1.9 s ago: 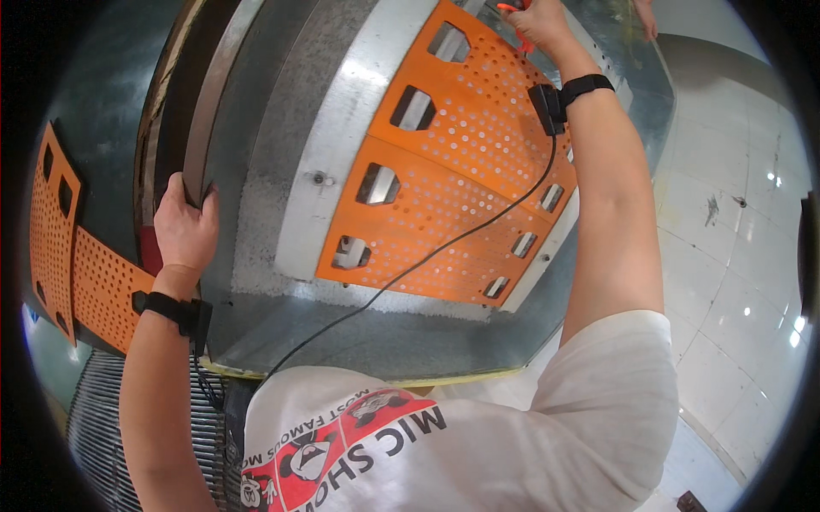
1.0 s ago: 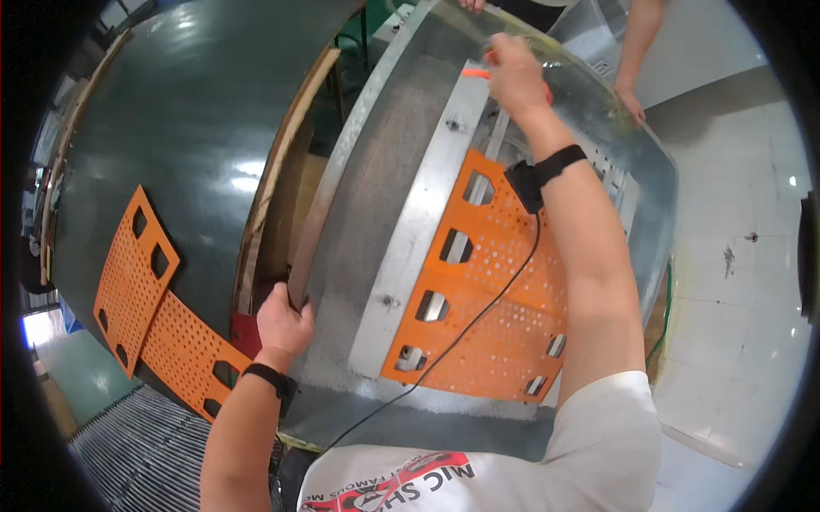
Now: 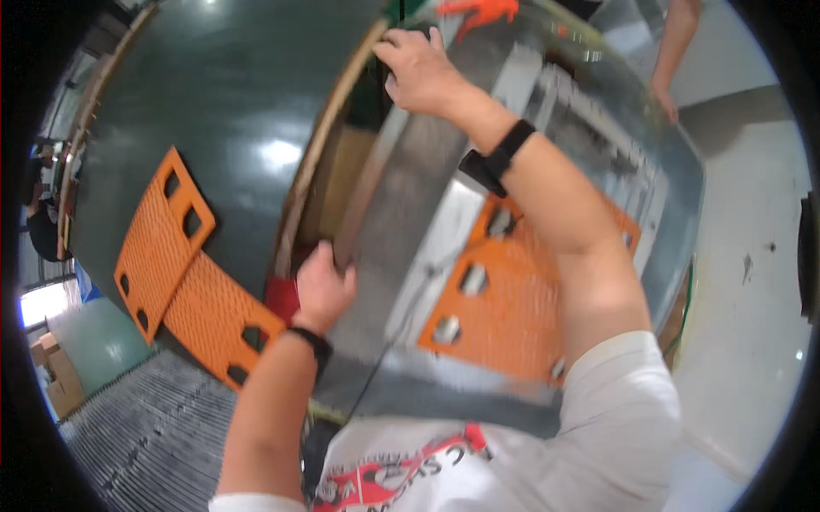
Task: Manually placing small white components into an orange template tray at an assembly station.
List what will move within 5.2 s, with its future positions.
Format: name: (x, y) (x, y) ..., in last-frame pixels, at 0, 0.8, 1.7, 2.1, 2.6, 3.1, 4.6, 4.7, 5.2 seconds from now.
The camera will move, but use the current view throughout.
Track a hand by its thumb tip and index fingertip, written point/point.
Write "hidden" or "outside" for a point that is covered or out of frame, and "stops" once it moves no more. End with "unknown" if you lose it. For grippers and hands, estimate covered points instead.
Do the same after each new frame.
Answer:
handful of small white components: hidden hidden hidden (419, 335) (486, 312) (495, 315) stops
left hand: (352, 265)/(334, 258) (375, 347)/(368, 319) (387, 321)/(383, 302) (421, 328)/(411, 327) (475, 325)/(464, 302) (398, 330)/(391, 317) (433, 356)/(439, 337) (435, 353)/(441, 335) (456, 380)/(464, 364)
right hand: (396, 78)/(382, 55) (500, 483)/(506, 477) (447, 334)/(461, 324) (427, 329)/(423, 327) (489, 320)/(481, 308) (539, 376)/(539, 372) unknown

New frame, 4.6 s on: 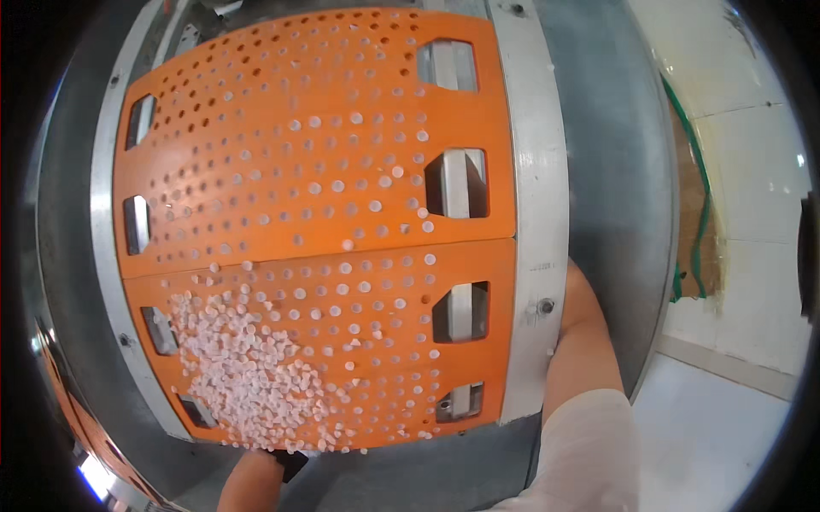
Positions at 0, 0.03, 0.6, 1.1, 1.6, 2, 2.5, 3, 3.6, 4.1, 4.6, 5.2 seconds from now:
handful of small white components: hidden hidden hidden hidden hidden hidden (318, 403) (416, 351) (248, 87) (240, 81) (240, 81) hidden
handful of small white components: hidden hidden hidden hidden hidden hidden hidden hidden hidden hidden (338, 394) (224, 250)
left hand: (316, 410)/(312, 384) (316, 407)/(312, 380) (360, 433)/(362, 407) (425, 439)/(431, 413) (377, 436)/(371, 411) (318, 407)/(310, 384) (311, 408)/(304, 395) (398, 379)/(363, 325) (238, 458)/(227, 434) (243, 435)/(246, 430) (290, 452)/(286, 439) (218, 466)/(219, 449)

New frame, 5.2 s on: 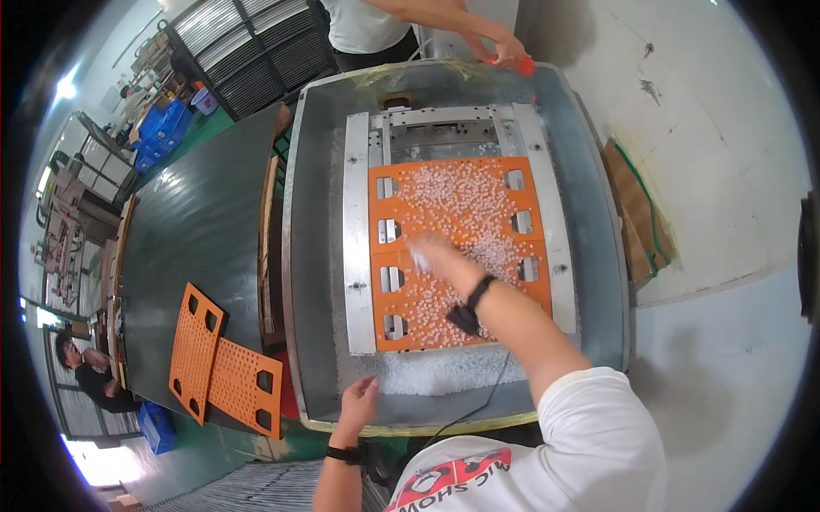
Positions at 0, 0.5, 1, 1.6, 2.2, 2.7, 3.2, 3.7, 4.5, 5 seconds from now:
handful of small white components: (420, 253) (437, 194) hidden hidden hidden hidden hidden hidden hidden hidden
left hand: (375, 383)/(374, 379) (361, 324)/(356, 321) (390, 300)/(384, 288) (386, 291)/(378, 284) (383, 308)/(383, 299) (380, 312)/(379, 300) (380, 297)/(372, 295) (377, 300)/(375, 293) (367, 299)/(371, 302) (360, 289)/(368, 297)
right hand: (408, 242)/(407, 246) (513, 169)/(517, 182) (528, 281)/(530, 268) (508, 263)/(506, 264) (515, 269)/(514, 268) (523, 266)/(521, 263) (526, 271)/(525, 270) (522, 269)/(520, 269) (525, 272)/(523, 273) (521, 269)/(519, 262)

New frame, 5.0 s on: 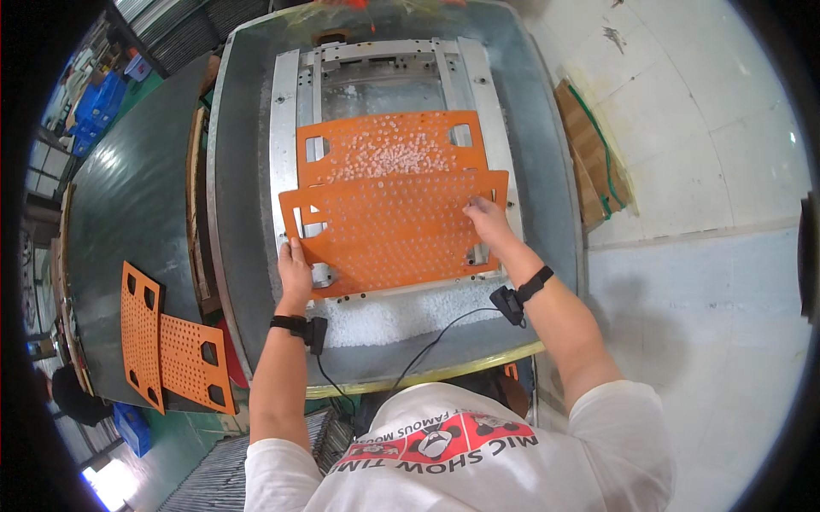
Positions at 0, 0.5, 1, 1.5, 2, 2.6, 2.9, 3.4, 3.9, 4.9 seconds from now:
orange perforated template tray: (397, 233) (354, 249) (246, 287) (234, 285) (191, 253) (167, 203) (143, 208) stops
orange perforated template tray: (142, 337) (142, 337) (142, 337) (142, 337) (142, 337) (160, 325) (167, 327) (136, 366) (158, 370) (383, 131)
left hand: (293, 237)/(303, 245) (243, 269)/(266, 282) (175, 309)/(193, 319) (172, 299)/(186, 308) (143, 281)/(157, 278) (156, 392)/(157, 402) (170, 400)/(168, 401) (160, 434)/(149, 424) (168, 448)/(153, 427) (252, 341)/(221, 331)
right hand: (466, 206)/(463, 199) (417, 185)/(422, 191) (288, 221)/(302, 229) (330, 238)/(340, 241) (304, 230)/(288, 256) (219, 179)/(214, 200) (178, 198)/(184, 205) (161, 278)/(170, 255) (143, 303)/(172, 264) (375, 87)/(393, 84)

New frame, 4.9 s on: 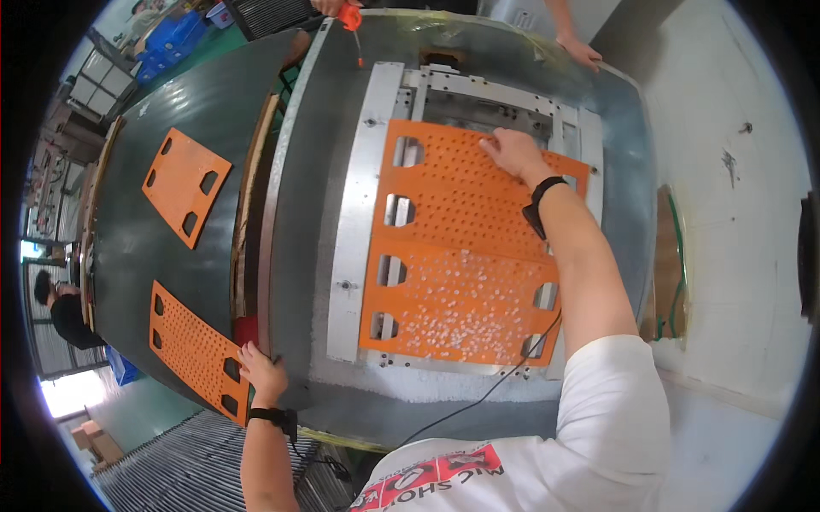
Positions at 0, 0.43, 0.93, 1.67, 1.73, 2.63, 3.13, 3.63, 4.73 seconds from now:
orange perforated template tray: (477, 189) (480, 209) stops
handful of small white components: hidden hidden hidden (424, 380) (425, 379) (455, 286) (500, 258) stops
handful of small white components: hidden hidden hidden hidden hidden hidden hidden (412, 375) (490, 311)
left hand: (278, 361)/(249, 341) (273, 354)/(244, 335) (351, 361)/(346, 355) (412, 359)/(394, 353) (418, 360)/(398, 355) (407, 279)/(381, 249) (375, 355)/(368, 348) (402, 361)/(389, 349) (472, 313)/(470, 298)
right hand: (484, 140)/(502, 139) (439, 223)/(455, 194) (498, 416)/(508, 412) (442, 364)/(460, 366) (437, 361)/(451, 365) (465, 247)/(435, 228) (580, 293)/(566, 285) (431, 379)/(447, 367) (525, 305)/(494, 300)

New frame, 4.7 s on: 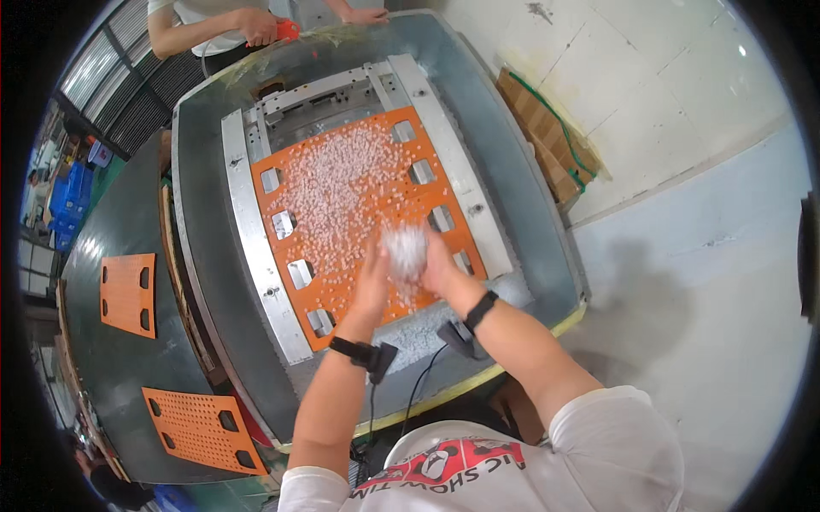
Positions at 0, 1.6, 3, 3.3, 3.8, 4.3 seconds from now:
handful of small white components: (406, 252) (385, 233) hidden hidden hidden hidden
left hand: (384, 258)/(383, 251) (299, 295)/(279, 280) (289, 279)/(277, 254) (286, 284)/(272, 258) (301, 302)/(290, 286) (267, 283)/(273, 283)
right hand: (425, 224)/(397, 238) (470, 228)/(475, 215) (447, 214)/(435, 194) (446, 207)/(438, 186) (458, 215)/(461, 202) (460, 209)/(451, 194)

